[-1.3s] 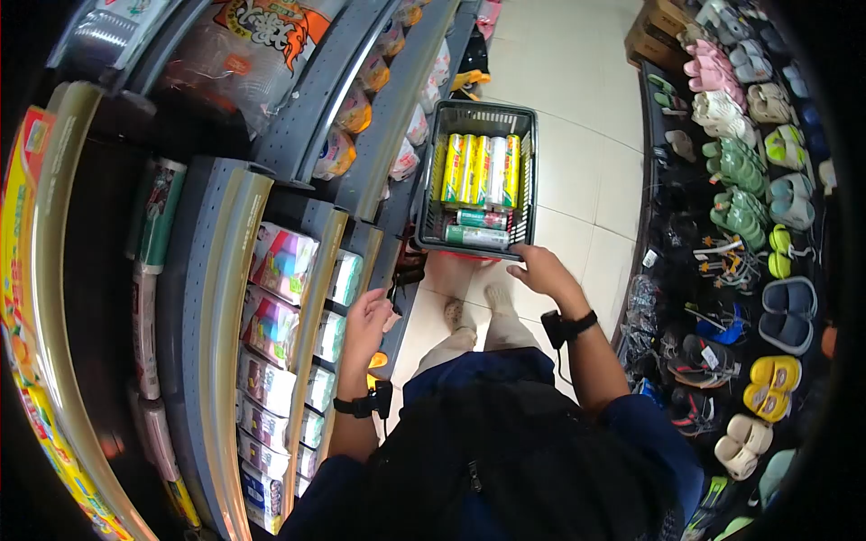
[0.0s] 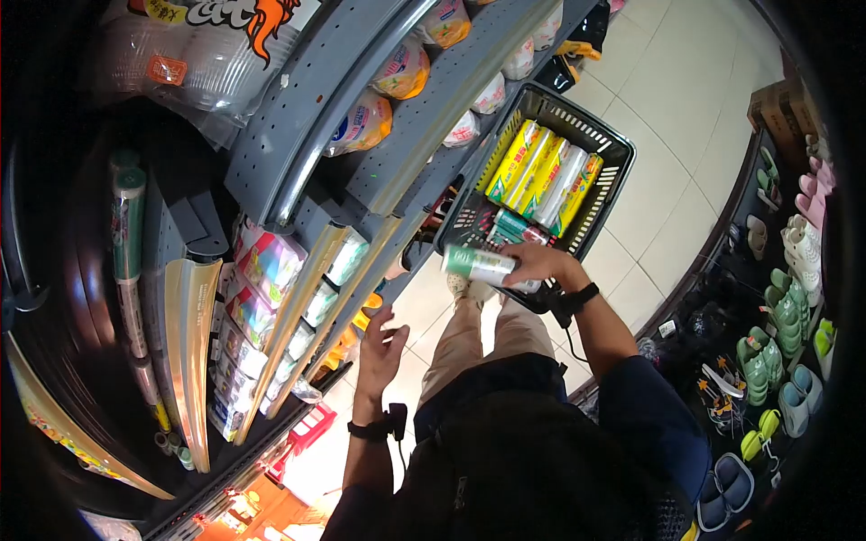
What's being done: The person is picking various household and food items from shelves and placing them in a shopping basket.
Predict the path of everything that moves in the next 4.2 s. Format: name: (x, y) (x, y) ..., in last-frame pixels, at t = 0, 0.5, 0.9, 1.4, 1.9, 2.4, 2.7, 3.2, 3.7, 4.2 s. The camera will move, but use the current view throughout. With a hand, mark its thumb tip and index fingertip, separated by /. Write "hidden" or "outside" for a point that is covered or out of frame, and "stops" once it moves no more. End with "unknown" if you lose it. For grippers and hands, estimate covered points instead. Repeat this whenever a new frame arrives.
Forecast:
green and white bag roll: (490, 268) (434, 329) (408, 338) (411, 329) (409, 324) (410, 327) (409, 332) (406, 343) (402, 390) (373, 473)
white roll with red lettering: (560, 185) (560, 185) (560, 185) (560, 185) (563, 179) (559, 180) (556, 177) (547, 189) (439, 343) (350, 482)
left hand: (404, 328)/(390, 306) (397, 329)/(394, 320) (370, 348)/(370, 341) (375, 339)/(373, 333) (374, 334)/(371, 328) (376, 334)/(372, 327) (375, 341)/(371, 335) (372, 354)/(368, 346) (368, 402)/(337, 379) (348, 487)/(317, 472)
right hand: (506, 283)/(501, 259) (465, 319)/(458, 296) (536, 215)/(557, 212) (538, 211)/(565, 215) (542, 203)/(540, 206) (545, 194)/(540, 197) (538, 179)/(539, 184) (535, 222)/(535, 215) (496, 377)/(485, 336) (385, 488)/(351, 483)

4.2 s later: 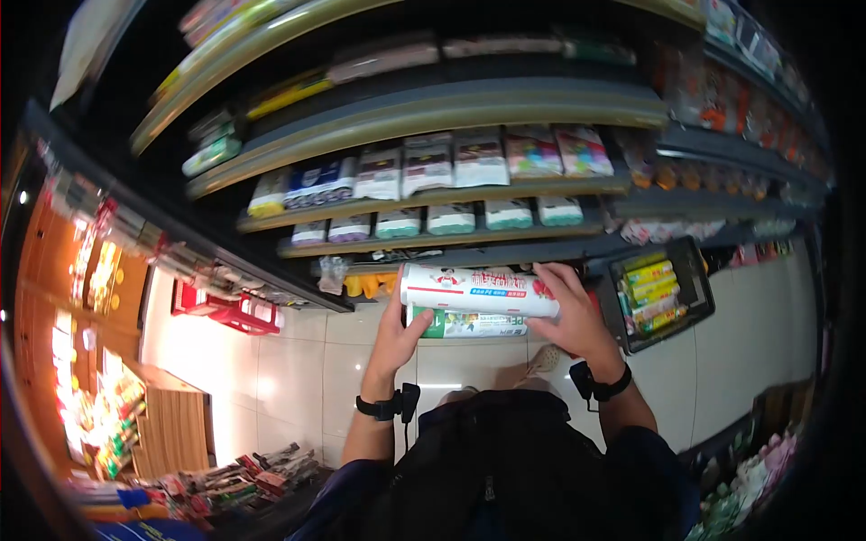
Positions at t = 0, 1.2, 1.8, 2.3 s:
green and white bag roll: (468, 323) (332, 232) (307, 186) (227, 162)
white roll with red lettering: (480, 289) (367, 64) (370, 63) (252, 67)
left hand: (430, 310)/(407, 266) (297, 236)/(286, 212) (265, 192)/(264, 175) (192, 175)/(196, 169)
right hand: (536, 313)/(537, 265) (423, 62)/(413, 32) (428, 62)/(415, 36) (239, 140)/(233, 109)

